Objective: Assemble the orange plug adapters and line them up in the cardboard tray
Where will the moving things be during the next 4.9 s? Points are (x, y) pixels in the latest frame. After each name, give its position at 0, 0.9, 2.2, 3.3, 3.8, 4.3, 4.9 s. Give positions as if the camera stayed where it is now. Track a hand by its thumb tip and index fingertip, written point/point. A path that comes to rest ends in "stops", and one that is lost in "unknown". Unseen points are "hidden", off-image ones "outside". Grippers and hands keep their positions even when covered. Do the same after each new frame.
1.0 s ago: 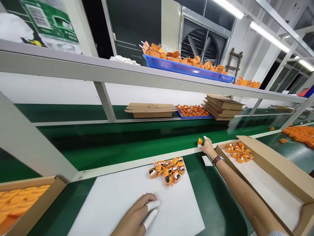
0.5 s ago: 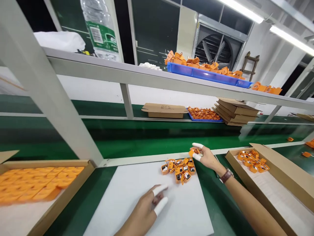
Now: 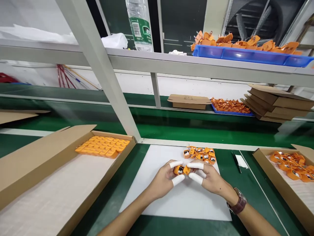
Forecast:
left hand: (186, 176)/(186, 165) (183, 176)/(184, 169) (184, 178)/(184, 167) (181, 176)/(185, 172) stops
right hand: (190, 177)/(185, 166) (187, 180)/(183, 171) (190, 176)/(185, 169) (184, 181)/(183, 169) (183, 183)/(183, 172) (187, 181)/(184, 172) (186, 180)/(183, 171)

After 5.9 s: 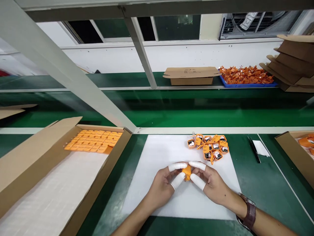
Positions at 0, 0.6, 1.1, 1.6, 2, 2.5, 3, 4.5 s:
left hand: (186, 175)/(188, 167) (189, 178)/(192, 171) (181, 172)/(184, 164) (188, 180)/(190, 173) (188, 185)/(190, 166) (186, 177)/(186, 163) (185, 174)/(187, 161) (189, 180)/(192, 165)

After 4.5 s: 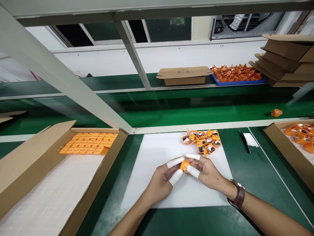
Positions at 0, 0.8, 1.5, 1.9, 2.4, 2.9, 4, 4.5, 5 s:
orange plug adapter: (185, 166) (184, 166) (185, 168) (184, 171) (184, 171) (185, 171) (184, 173) (177, 164) (179, 166)
orange plug adapter: (276, 113) (276, 113) (276, 113) (276, 113) (276, 113) (276, 113) (173, 139) (179, 137) (179, 137)
left hand: (184, 172)/(186, 159) (184, 173)/(185, 160) (182, 173)/(185, 163) (184, 174)/(183, 167) unknown
right hand: (186, 169)/(183, 157) (186, 170)/(183, 159) (188, 176)/(181, 163) (191, 183)/(187, 177) (191, 180)/(183, 166) (196, 179)/(184, 165) (180, 140)/(176, 140) (180, 160)/(174, 147) (179, 174)/(178, 159)

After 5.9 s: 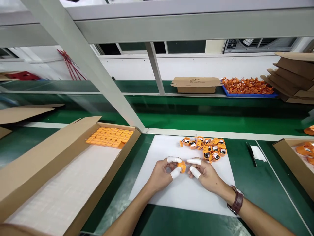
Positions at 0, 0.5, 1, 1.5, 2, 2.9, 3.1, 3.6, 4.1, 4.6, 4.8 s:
orange plug adapter: (182, 167) (182, 162) (183, 166) (186, 166) (186, 168) (181, 163) (180, 164) (115, 135) (182, 170) (187, 167) (187, 168)
left hand: (181, 169)/(182, 163) (179, 161)/(183, 156) (181, 169)/(185, 163) (183, 170)/(186, 165) (186, 176)/(187, 159) (184, 169)/(183, 159) (185, 169)/(184, 160) (124, 138)/(121, 130) (185, 176)/(188, 167) (187, 172)/(188, 164) (188, 172)/(188, 166)
right hand: (190, 168)/(186, 163) (190, 171)/(185, 164) (185, 173)/(182, 161) (185, 173)/(184, 161) (188, 169)/(186, 157) (189, 167)/(185, 161) (189, 167)/(185, 161) (191, 167)/(185, 163) (187, 174)/(184, 162) stops

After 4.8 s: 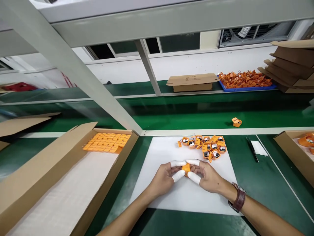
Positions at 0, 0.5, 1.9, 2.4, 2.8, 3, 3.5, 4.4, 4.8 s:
orange plug adapter: (186, 168) (185, 169) (182, 176) (179, 169) (181, 170) (182, 171) (180, 172) (180, 169) (182, 171)
orange plug adapter: (236, 122) (236, 122) (172, 140) (178, 140) stops
left hand: (187, 174)/(188, 166) (184, 175)/(187, 168) (180, 182)/(186, 173) (179, 175)/(180, 165) (181, 175)/(181, 167) (181, 176)/(182, 167) (178, 176)/(181, 169) (177, 168)/(181, 163) (183, 176)/(185, 165)
right hand: (186, 176)/(182, 166) (188, 178)/(181, 170) (167, 142)/(172, 138) (184, 173)/(181, 158) (183, 173)/(181, 162) (184, 173)/(181, 165) (188, 170)/(181, 165) (189, 171)/(181, 163) (184, 177)/(181, 164)

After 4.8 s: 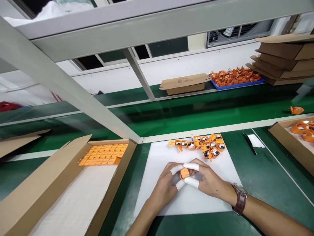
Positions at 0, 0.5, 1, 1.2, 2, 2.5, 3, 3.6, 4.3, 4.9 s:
orange plug adapter: (296, 110) (296, 110) (296, 110) (296, 110) (296, 110) (296, 110) (296, 110) (296, 110) (296, 110) (223, 120)
left hand: (186, 179)/(186, 167) (184, 176)/(184, 163) (183, 175)/(184, 163) (182, 175)/(184, 165) (179, 172)/(183, 166) (182, 172)/(182, 163) (184, 175)/(186, 165) (185, 178)/(188, 168) (184, 174)/(184, 166) (184, 178)/(185, 169)
right hand: (187, 180)/(182, 167) (190, 170)/(185, 166) (190, 173)/(185, 166) (192, 173)/(184, 167) (188, 180)/(184, 172) (191, 174)/(183, 167) (188, 177)/(181, 173) (184, 176)/(181, 168) (195, 184)/(180, 169) (223, 121)/(222, 114)

